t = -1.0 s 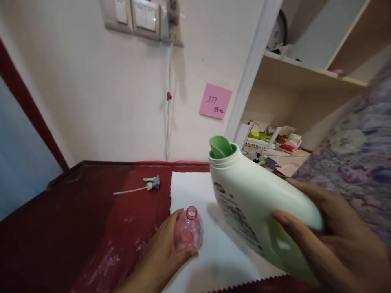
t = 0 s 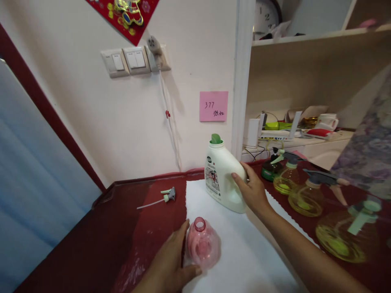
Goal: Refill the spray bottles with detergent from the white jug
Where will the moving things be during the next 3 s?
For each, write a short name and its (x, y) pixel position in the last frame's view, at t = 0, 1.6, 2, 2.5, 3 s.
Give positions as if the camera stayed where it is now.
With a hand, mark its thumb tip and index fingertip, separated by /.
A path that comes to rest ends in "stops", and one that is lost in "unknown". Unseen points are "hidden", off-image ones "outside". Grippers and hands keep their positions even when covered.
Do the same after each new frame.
grey and green spray head with tube: (169, 195) (163, 169) (186, 194) (198, 212) (200, 213)
left hand: (194, 274)/(191, 221) (169, 181)/(158, 174) (187, 203)/(180, 190) (200, 223)/(198, 210) (203, 223)/(202, 210)
right hand: (235, 173)/(241, 162) (196, 273)/(201, 217) (196, 272)/(200, 217) (198, 268)/(200, 216) (201, 264)/(202, 215)

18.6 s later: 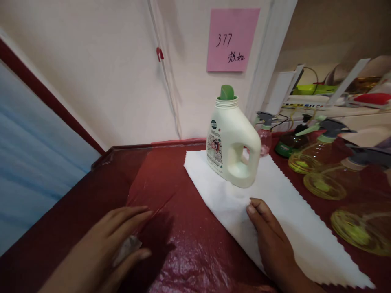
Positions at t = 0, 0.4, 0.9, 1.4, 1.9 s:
white cloth with zigzag edge: (269, 210) (269, 210) (273, 213) (259, 219) (253, 217)
left hand: (146, 246)/(152, 212) (214, 210)/(212, 212) (193, 211)/(194, 200) (140, 218)/(143, 207) (175, 250)/(190, 234)
right hand: (247, 203)/(242, 204) (239, 211)/(235, 212) (233, 212)/(237, 220) (201, 291)/(196, 285) (207, 268)/(204, 253)

